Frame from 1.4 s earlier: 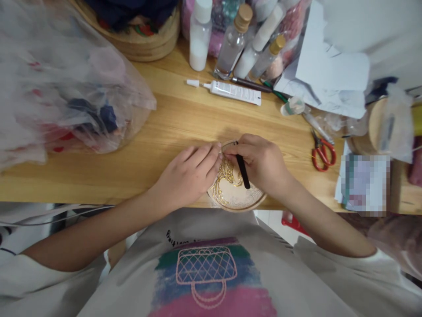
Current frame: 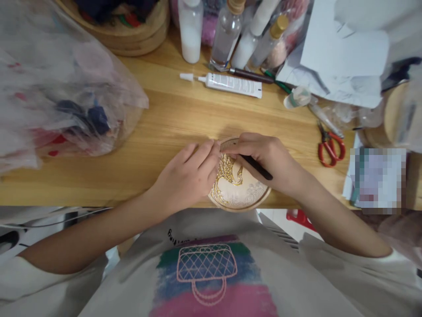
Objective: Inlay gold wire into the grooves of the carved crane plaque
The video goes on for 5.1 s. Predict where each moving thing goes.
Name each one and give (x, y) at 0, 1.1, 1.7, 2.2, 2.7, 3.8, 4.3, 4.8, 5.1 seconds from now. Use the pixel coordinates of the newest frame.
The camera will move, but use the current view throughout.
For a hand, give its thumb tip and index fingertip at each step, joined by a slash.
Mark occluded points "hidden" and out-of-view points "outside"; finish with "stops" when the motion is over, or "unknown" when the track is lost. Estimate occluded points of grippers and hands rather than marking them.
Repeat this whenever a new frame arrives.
black tweezers: (255, 164) (245, 167) (247, 164) (248, 164) (248, 164) (248, 164) (252, 159) (267, 168) (250, 164)
left hand: (216, 165)/(220, 154) (213, 186)/(222, 154) (217, 185)/(217, 160) (215, 179)/(216, 160) (215, 180)/(216, 159) (213, 176)/(215, 157) (216, 179)/(215, 157) (214, 179)/(216, 161) (218, 184)/(215, 157)
right hand: (233, 159)/(217, 159) (232, 152)/(222, 157) (230, 152)/(223, 160) (232, 152)/(221, 158) (233, 153)/(223, 158) (232, 153)/(222, 157) (233, 151)/(228, 147) (242, 167)/(234, 160) (229, 164)/(220, 162)

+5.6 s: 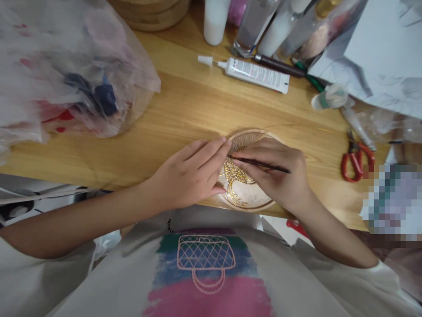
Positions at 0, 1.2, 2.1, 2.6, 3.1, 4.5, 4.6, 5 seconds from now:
round wooden crane plaque: (252, 170) (254, 170) (252, 171) (251, 173) (253, 172) (257, 158) stops
black tweezers: (260, 164) (260, 168) (259, 168) (254, 168) (279, 182) (285, 171) stops
left hand: (225, 186)/(225, 156) (229, 185)/(227, 154) (223, 195)/(225, 155) (226, 191)/(228, 154) (227, 192)/(227, 155) (227, 188)/(230, 164) stops
right hand: (234, 161)/(228, 162) (235, 160)/(230, 159) (232, 159)/(229, 159) (234, 155)/(227, 157) (255, 163)/(247, 160) (267, 157)/(250, 166) stops

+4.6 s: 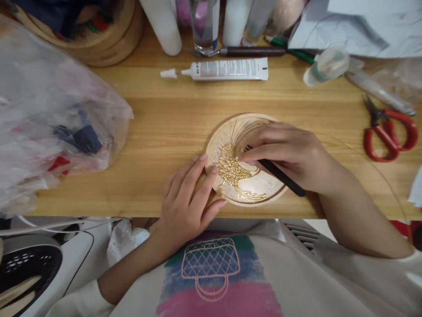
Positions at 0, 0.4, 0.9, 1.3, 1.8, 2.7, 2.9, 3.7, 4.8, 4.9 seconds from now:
black tweezers: (277, 172) (276, 171) (276, 171) (276, 174) (276, 174) (278, 175) (292, 169) (247, 184) (241, 188) (242, 187)
left hand: (221, 196)/(217, 171) (219, 195)/(218, 169) (222, 194)/(215, 163) (221, 193)/(213, 164) (221, 193)/(213, 164) (238, 207)/(215, 163) (236, 204)/(216, 163) (237, 204)/(218, 163) (235, 203)/(213, 164) (235, 204)/(213, 162)
right hand: (250, 163)/(240, 171) (248, 162)/(241, 170) (252, 159)/(243, 165) (249, 162)/(243, 169) (250, 164)/(243, 171) (248, 169)/(243, 172) (259, 161)/(246, 161) (222, 176)/(215, 171) stops

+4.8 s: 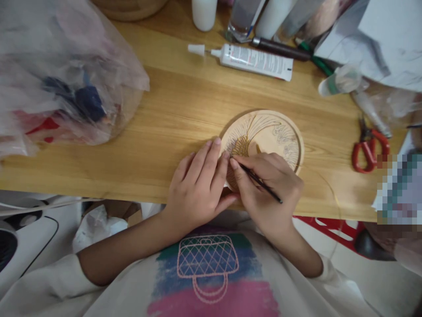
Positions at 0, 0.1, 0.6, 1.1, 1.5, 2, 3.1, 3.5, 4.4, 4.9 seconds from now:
black tweezers: (257, 180) (258, 179) (259, 179) (259, 179) (259, 178) (261, 176) (268, 177) (271, 177) (268, 178) (268, 178)
left hand: (244, 195)/(226, 154) (245, 195)/(227, 153) (246, 196)/(227, 154) (246, 196)/(227, 154) (242, 195)/(228, 154) (243, 194)/(228, 154) (244, 196)/(233, 153) (243, 196)/(230, 154) (236, 191)/(228, 154) (226, 185)/(228, 158)
right hand: (234, 164)/(230, 163) (235, 166)/(231, 163) (235, 167)/(232, 162) (234, 169)/(232, 163) (237, 168)/(232, 161) (234, 166)/(230, 161) (240, 167)/(233, 162) (241, 168)/(238, 162) stops

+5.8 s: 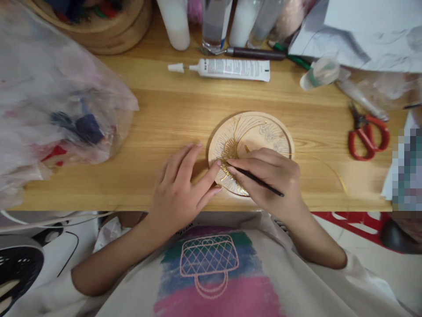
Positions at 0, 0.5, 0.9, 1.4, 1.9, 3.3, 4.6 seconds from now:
left hand: (216, 185)/(219, 163) (213, 184)/(219, 162) (213, 184)/(218, 163) (212, 183)/(217, 163) (211, 183)/(216, 164) (209, 181)/(217, 163) (223, 189)/(217, 157)

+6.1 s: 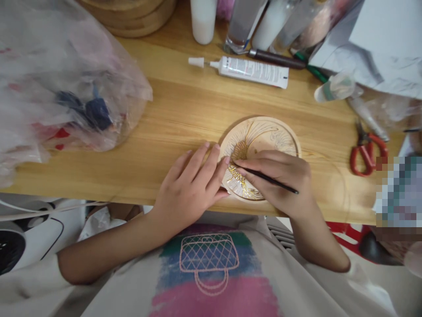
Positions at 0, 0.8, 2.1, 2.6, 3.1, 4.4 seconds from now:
black tweezers: (266, 177) (271, 175) (271, 177) (293, 178) (375, 180) (300, 161)
left hand: (226, 188)/(226, 158) (226, 188)/(226, 158) (223, 188)/(226, 158) (223, 186)/(226, 158) (228, 189)/(230, 160) (238, 185)/(229, 160)
right hand: (239, 173)/(235, 165) (242, 170)/(236, 168) (244, 170)/(233, 172) (257, 172)/(251, 165) (364, 162)/(368, 152) (378, 162)/(371, 158)

